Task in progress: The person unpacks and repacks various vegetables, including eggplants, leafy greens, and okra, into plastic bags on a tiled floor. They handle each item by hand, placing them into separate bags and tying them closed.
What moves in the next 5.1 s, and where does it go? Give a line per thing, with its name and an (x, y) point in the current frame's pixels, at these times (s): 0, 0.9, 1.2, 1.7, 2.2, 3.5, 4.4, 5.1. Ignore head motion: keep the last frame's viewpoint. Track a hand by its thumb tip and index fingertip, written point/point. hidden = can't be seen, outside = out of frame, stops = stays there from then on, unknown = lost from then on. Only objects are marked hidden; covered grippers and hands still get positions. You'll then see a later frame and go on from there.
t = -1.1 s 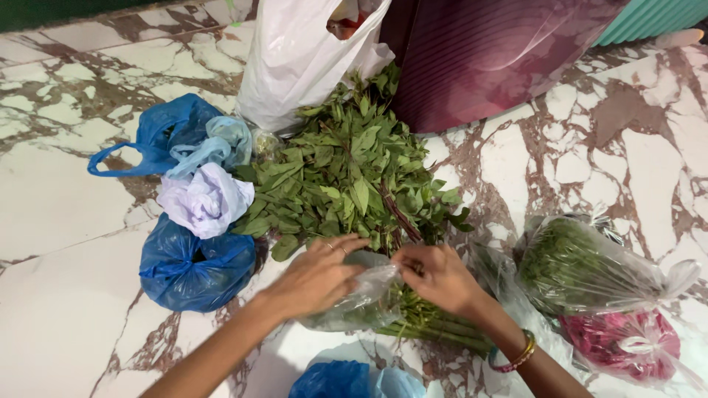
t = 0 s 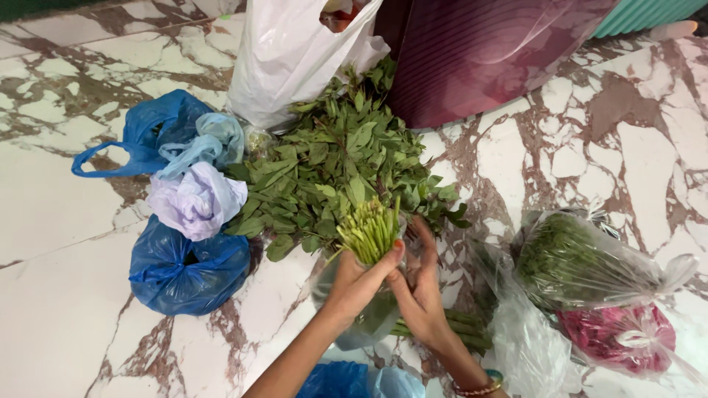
bunch of greens with pale cut stems: (368, 245) (364, 285) (365, 291) (399, 301) (377, 275) (338, 295) (336, 292) (331, 293)
clear plastic bag around pale-stemmed greens: (363, 310) (363, 324) (369, 326) (352, 309) (362, 329) (345, 352) (351, 356) (354, 355)
left hand: (399, 248)/(399, 244) (386, 308)/(381, 261) (391, 309)/(379, 262) (431, 331)/(405, 285) (364, 299)/(377, 264) (315, 253)/(362, 253) (314, 261)/(361, 266) (344, 298)/(353, 295)
right hand: (397, 270)/(421, 226) (394, 258)/(385, 253) (397, 263)/(400, 263) (370, 272)/(367, 272) (389, 311)/(375, 292) (362, 305)/(366, 298) (348, 317)/(344, 302) (373, 331)/(373, 319)

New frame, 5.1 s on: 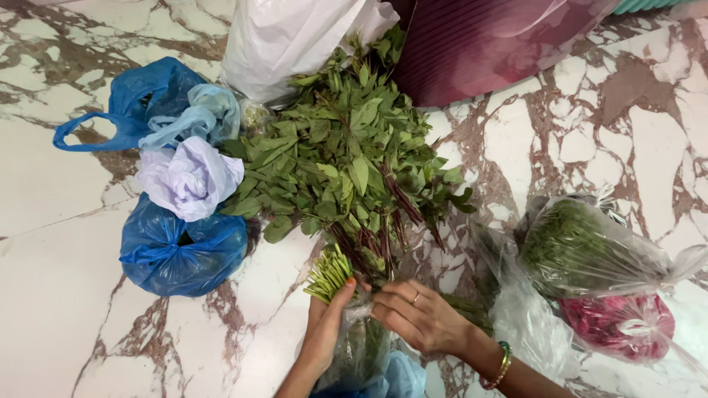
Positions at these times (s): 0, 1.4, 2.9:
bunch of greens with pale cut stems: (333, 281) (309, 287) (325, 284)
clear plastic bag around pale-stemmed greens: (357, 345) (330, 351) (333, 357)
left hand: (347, 286)/(355, 283) (326, 275)/(331, 287) (342, 282)/(345, 298)
right hand: (377, 320)/(378, 309) (360, 326)/(349, 317) (354, 315)/(354, 303)

